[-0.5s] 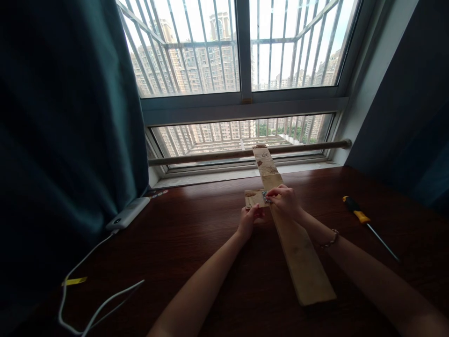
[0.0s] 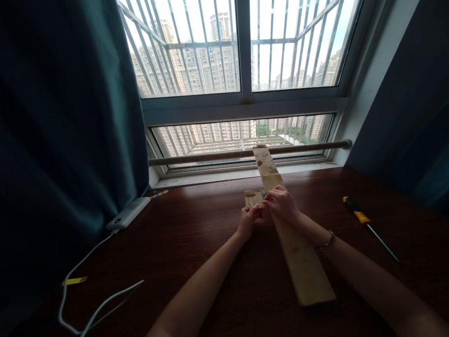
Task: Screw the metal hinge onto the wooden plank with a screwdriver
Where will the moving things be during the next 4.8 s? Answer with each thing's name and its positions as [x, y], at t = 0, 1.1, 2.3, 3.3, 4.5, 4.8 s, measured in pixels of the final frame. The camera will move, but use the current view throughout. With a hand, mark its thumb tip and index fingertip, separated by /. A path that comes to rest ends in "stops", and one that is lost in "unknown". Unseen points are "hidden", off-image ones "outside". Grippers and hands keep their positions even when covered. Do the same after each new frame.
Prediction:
black and yellow screwdriver: [363, 218] [362, 217] [294, 167] [292, 169] [284, 173] [284, 176]
right hand: [263, 201]/[266, 201] [353, 213]/[369, 218] [286, 170]/[289, 168] [283, 177]/[282, 173] [271, 180]/[275, 174] [277, 187]/[274, 180]

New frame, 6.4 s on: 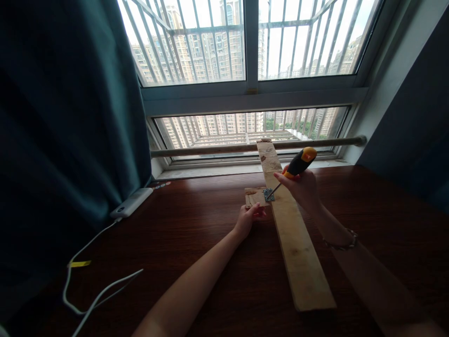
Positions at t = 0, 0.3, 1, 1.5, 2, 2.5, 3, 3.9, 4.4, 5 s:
right hand: [276, 174]/[283, 176] [275, 179]/[280, 177] [274, 176]/[276, 170] [276, 178]/[281, 173] [275, 179]/[275, 172] [269, 180]/[280, 178] [273, 181]/[279, 177] [274, 180]/[276, 167] [275, 180]/[281, 176] [274, 176]/[290, 180]

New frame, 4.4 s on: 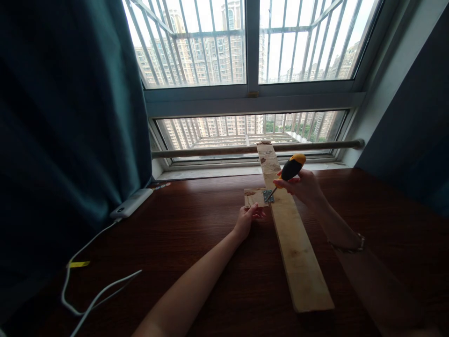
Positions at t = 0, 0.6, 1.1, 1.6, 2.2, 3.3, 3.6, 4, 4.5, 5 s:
right hand: [274, 182]/[281, 178] [273, 178]/[289, 182] [281, 183]/[280, 169] [279, 186]/[277, 175] [274, 181]/[284, 186] [282, 172]/[286, 166] [281, 173]/[286, 167] [281, 173]/[288, 167] [274, 178]/[279, 175] [285, 169]/[293, 169]

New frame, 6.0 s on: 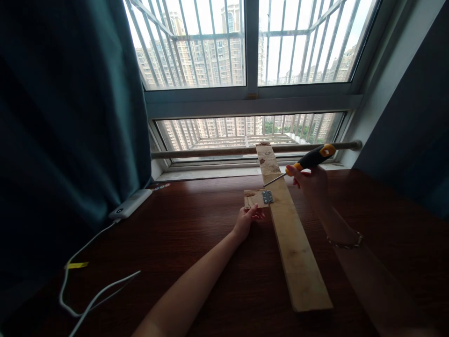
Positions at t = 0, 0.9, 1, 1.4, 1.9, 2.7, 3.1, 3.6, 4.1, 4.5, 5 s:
black and yellow screwdriver: [300, 166] [285, 174] [285, 175] [287, 176] [298, 175] [341, 198] [348, 208] [347, 209] [348, 210] [357, 218] [357, 218]
left hand: [257, 205]/[261, 211] [257, 204]/[262, 210] [257, 204]/[262, 210] [257, 205]/[262, 210] [257, 205]/[262, 211] [257, 205]/[262, 212] [257, 205]/[262, 211] [257, 204]/[263, 211] [259, 206]/[262, 213] [265, 213]/[264, 214] [261, 209]/[260, 209]
right hand: [286, 166]/[293, 170] [273, 182]/[279, 179] [274, 183]/[277, 178] [272, 184]/[281, 183] [281, 171]/[292, 180] [328, 196]/[333, 191] [338, 207]/[341, 200] [337, 208]/[341, 200] [335, 207]/[345, 203] [319, 206]/[317, 194] [245, 228]/[244, 208]

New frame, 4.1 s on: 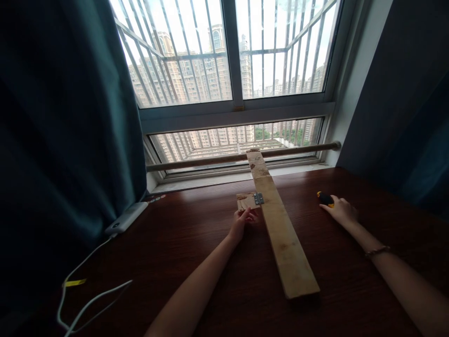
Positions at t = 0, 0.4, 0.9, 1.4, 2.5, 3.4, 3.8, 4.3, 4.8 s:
right hand: [321, 204]/[331, 199] [304, 203]/[302, 192] [239, 229]/[237, 211] [238, 227]/[240, 210] [256, 205]/[253, 195] [248, 230]/[244, 214] [251, 231]/[246, 210] [249, 231]/[249, 210] [249, 230]/[249, 207]

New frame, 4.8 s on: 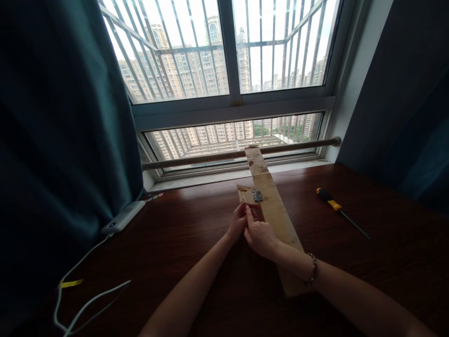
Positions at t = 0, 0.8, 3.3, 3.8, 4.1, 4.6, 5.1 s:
small wooden block: [246, 195] [255, 191] [269, 194] stops
left hand: [254, 212]/[254, 208] [258, 215]/[251, 195] unknown
right hand: [248, 228]/[248, 205] [250, 223]/[255, 199] unknown

